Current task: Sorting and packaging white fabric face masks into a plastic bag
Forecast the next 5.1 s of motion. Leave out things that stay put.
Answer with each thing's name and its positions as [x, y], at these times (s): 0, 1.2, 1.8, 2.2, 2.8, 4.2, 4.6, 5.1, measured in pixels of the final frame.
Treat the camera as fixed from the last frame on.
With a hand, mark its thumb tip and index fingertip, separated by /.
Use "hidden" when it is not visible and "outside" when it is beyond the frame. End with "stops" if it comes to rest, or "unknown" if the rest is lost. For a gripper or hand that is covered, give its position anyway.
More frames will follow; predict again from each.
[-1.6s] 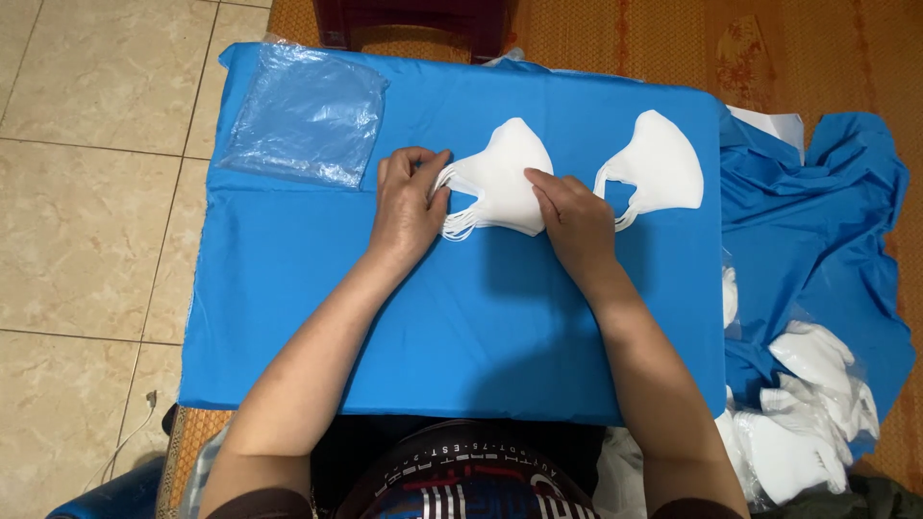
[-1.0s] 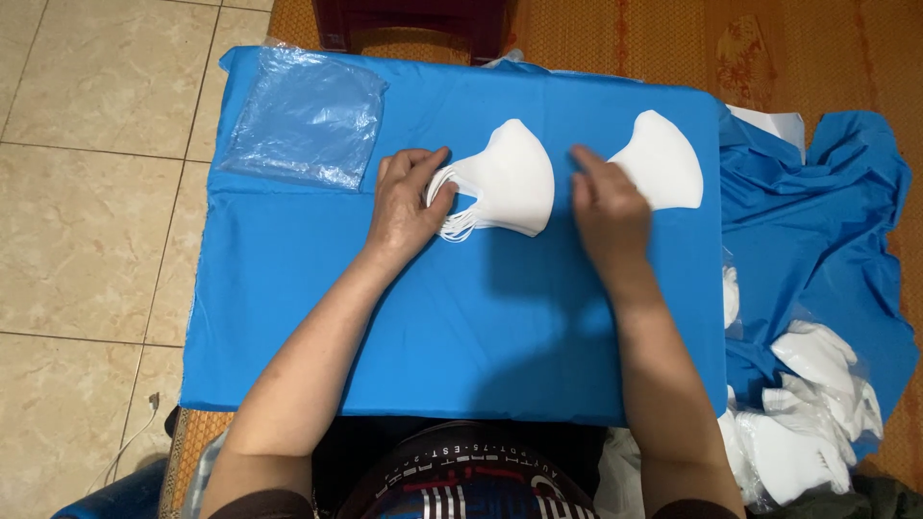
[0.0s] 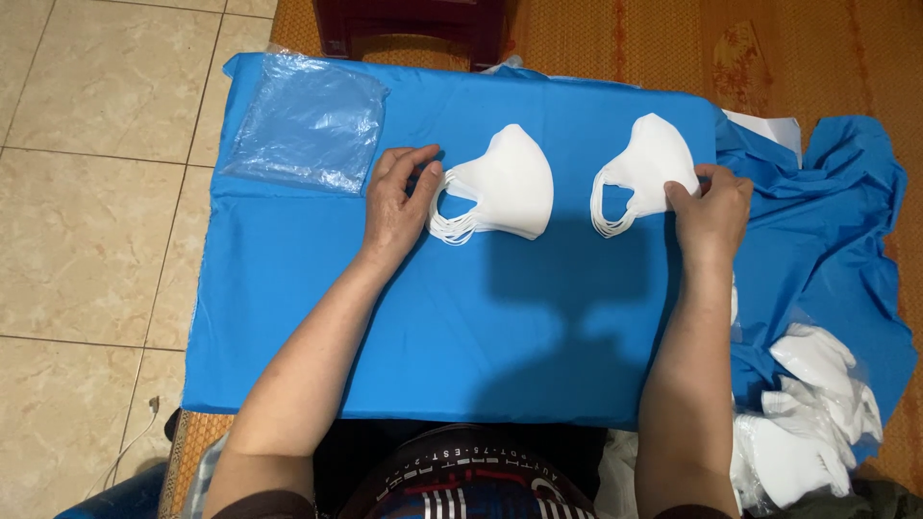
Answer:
white fabric face mask: [653, 167] [527, 166] [507, 179] [505, 181] [508, 181] [508, 181] [508, 181] hidden
white fabric face mask: hidden [656, 169] [656, 169] [656, 169] [656, 169] [651, 167] [652, 142] [545, 158]
left hand: [434, 160]/[436, 146] [465, 195]/[455, 140] [442, 182]/[447, 154] [442, 196]/[447, 167] [458, 191]/[442, 159] [435, 167]/[435, 151] [450, 178]/[448, 148] [478, 208]/[462, 144]
right hand: [672, 188]/[701, 173] [566, 188]/[575, 162] [546, 194]/[548, 167] [536, 199]/[528, 178] [593, 174]/[586, 167] [685, 184]/[697, 179] [689, 163]/[704, 167] [583, 188]/[602, 152]

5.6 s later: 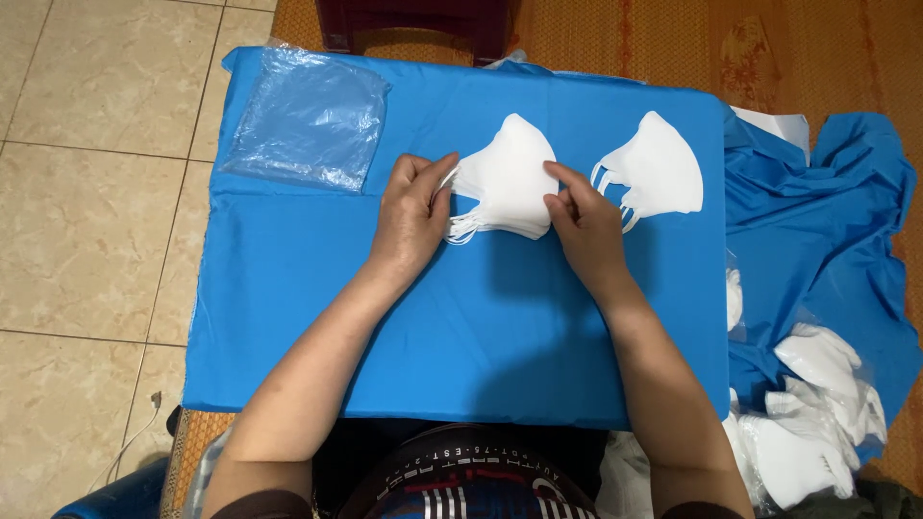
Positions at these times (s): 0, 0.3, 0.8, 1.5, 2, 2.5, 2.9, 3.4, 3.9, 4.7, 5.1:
white fabric face mask: [660, 166] [660, 166] [660, 166] [656, 167] [655, 165] [656, 163] [652, 165] [648, 155] [643, 180] [637, 164] [543, 165]
left hand: [442, 189]/[455, 154] [442, 196]/[451, 158] [449, 200]/[451, 161] [454, 180]/[442, 152] [452, 179]/[442, 152] [451, 179]/[442, 152] [452, 179]/[442, 151] [458, 183]/[450, 151] [459, 181]/[452, 152] [466, 187]/[461, 146] [472, 201]/[462, 141]
right hand: [551, 195]/[549, 166] [547, 197]/[536, 173] [548, 199]/[538, 179] [681, 183]/[718, 156] [677, 184]/[705, 164] [677, 185]/[708, 149] [678, 182]/[698, 155] [689, 167]/[699, 145] [675, 191]/[691, 174] [673, 170]/[685, 163] [581, 187]/[593, 158]

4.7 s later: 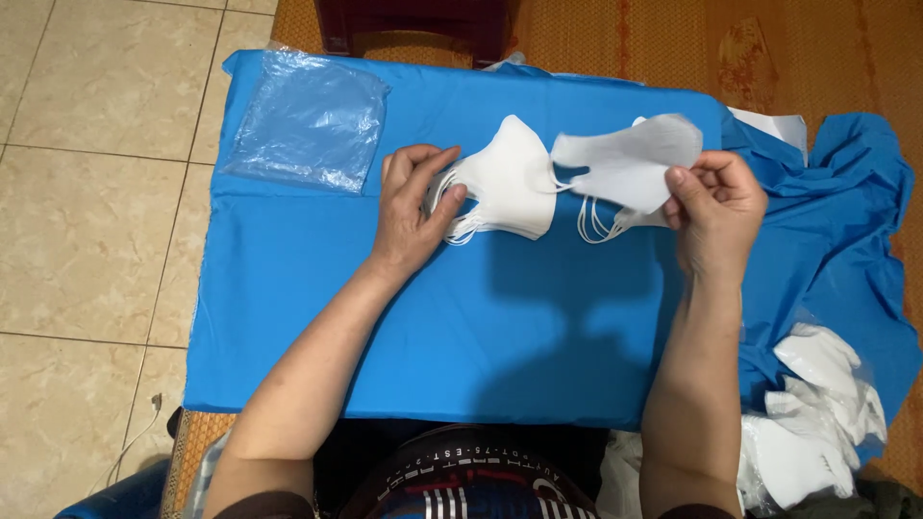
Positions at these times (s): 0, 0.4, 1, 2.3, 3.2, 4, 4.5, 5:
white fabric face mask: [635, 163] [541, 164] [519, 170] [510, 178] [510, 178] hidden hidden hidden
white fabric face mask: hidden [652, 179] [652, 179] [644, 179] [655, 149] [545, 155] [511, 173] [508, 175]
left hand: [465, 187]/[459, 146] [470, 201]/[460, 141] [444, 183]/[453, 150] [452, 185]/[438, 144] [456, 181]/[445, 143] [454, 185]/[451, 135] [440, 192]/[449, 158] [445, 196]/[449, 157]
right hand: [670, 169]/[682, 162] [578, 186]/[590, 158] [564, 185]/[567, 156] [687, 181]/[701, 159] [693, 162]/[698, 163] [580, 182]/[604, 136] [552, 191]/[558, 154] [550, 192]/[537, 175]

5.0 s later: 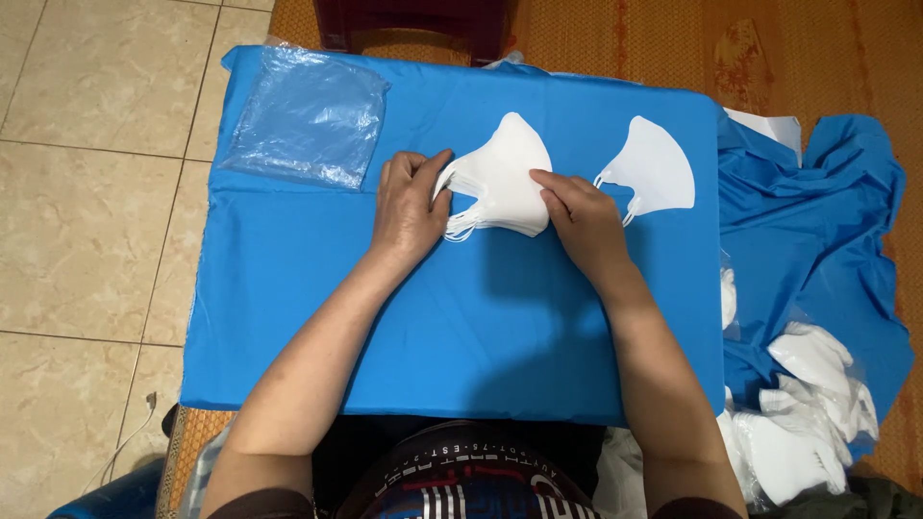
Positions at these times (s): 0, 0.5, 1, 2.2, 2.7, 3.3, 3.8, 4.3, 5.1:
stack of white fabric masks: [506, 183] [506, 183] [506, 183] [506, 183] [506, 183] [514, 179] [524, 182] [542, 185] [522, 198]
white fabric face mask: [653, 167] [653, 167] [653, 166] [517, 169] [510, 171] [513, 173] hidden hidden hidden
left hand: [444, 194]/[447, 155] [449, 167]/[433, 138] [453, 174]/[444, 140] [445, 179]/[443, 137] [442, 174]/[444, 139] [471, 188]/[450, 147] [515, 170]/[481, 157] [511, 203]/[504, 168] [501, 216]/[496, 167]
right hand: [548, 191]/[535, 173] [679, 182]/[714, 154] [674, 185]/[692, 170] [561, 188]/[554, 170] [554, 187]/[545, 168] [548, 187]/[560, 153] [541, 195]/[554, 157] [530, 204]/[572, 136] [519, 213]/[545, 155]

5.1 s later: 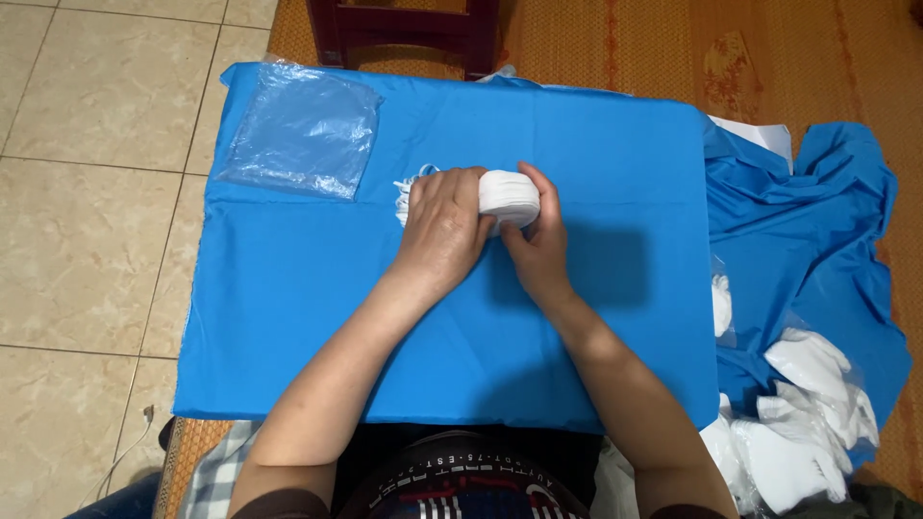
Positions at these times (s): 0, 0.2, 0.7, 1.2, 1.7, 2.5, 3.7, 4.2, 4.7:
stack of white fabric masks: [493, 199] [495, 197] [491, 200] [494, 201] [490, 200] [493, 223] [468, 247] [480, 258] [472, 250]
clear plastic bag: [300, 130] [300, 130] [300, 130] [300, 130] [300, 130] [300, 130] [292, 155] [427, 156] [446, 158]
left hand: [491, 224]/[484, 175] [494, 228]/[486, 171] [492, 225]/[484, 173] [493, 217]/[489, 182] [491, 219]/[484, 182] [486, 248]/[470, 187] [297, 211]/[292, 216] [465, 222]/[463, 226] [454, 233]/[448, 236]
right hand: [509, 221]/[533, 164] [501, 225]/[540, 161] [501, 230]/[531, 166] [504, 232]/[535, 163] [502, 243]/[533, 175] [513, 227]/[532, 164] [494, 231]/[491, 191] [517, 235]/[514, 198] [494, 230]/[483, 191]

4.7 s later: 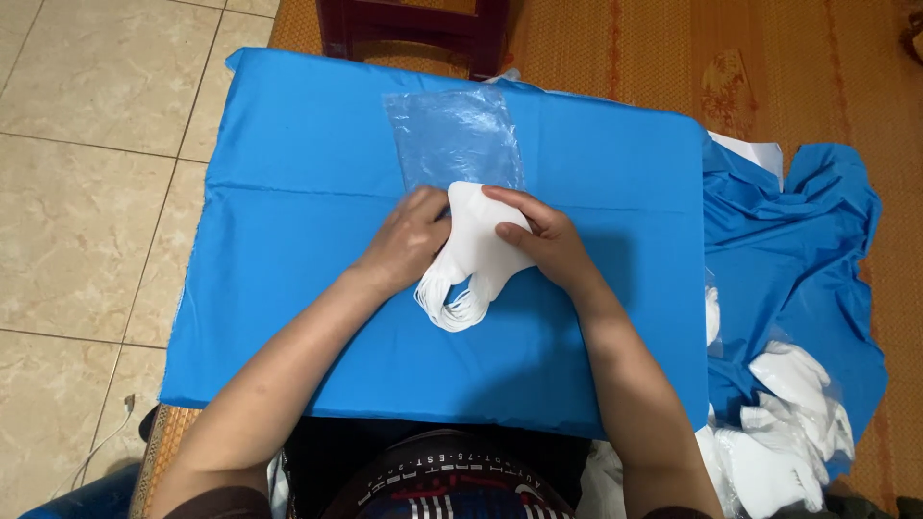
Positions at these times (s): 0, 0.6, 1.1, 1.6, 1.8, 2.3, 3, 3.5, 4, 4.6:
stack of white fabric masks: [482, 242] [477, 242] [475, 237] [475, 236] [475, 233] [466, 229] [460, 222] [462, 202] [469, 168] [441, 127]
clear plastic bag: [456, 151] [469, 151] [470, 144] [468, 144] [469, 137] [470, 137] [465, 137] [460, 137] [453, 141] [436, 145]
left hand: [459, 227]/[453, 230] [432, 193]/[459, 163] [438, 208]/[467, 197] [453, 206]/[390, 149] [469, 215]/[454, 194] [463, 214]/[459, 206] [452, 201]/[449, 205] [441, 198]/[452, 200] [448, 217]/[456, 195] [448, 232]/[462, 209]
right hand: [499, 226]/[491, 187] [492, 226]/[481, 193] [496, 218]/[490, 193] [495, 217]/[489, 191] [496, 218]/[489, 193] [479, 293]/[468, 199] [483, 236]/[461, 200] [498, 205]/[460, 179] [492, 176]/[441, 152] [465, 158]/[424, 101]

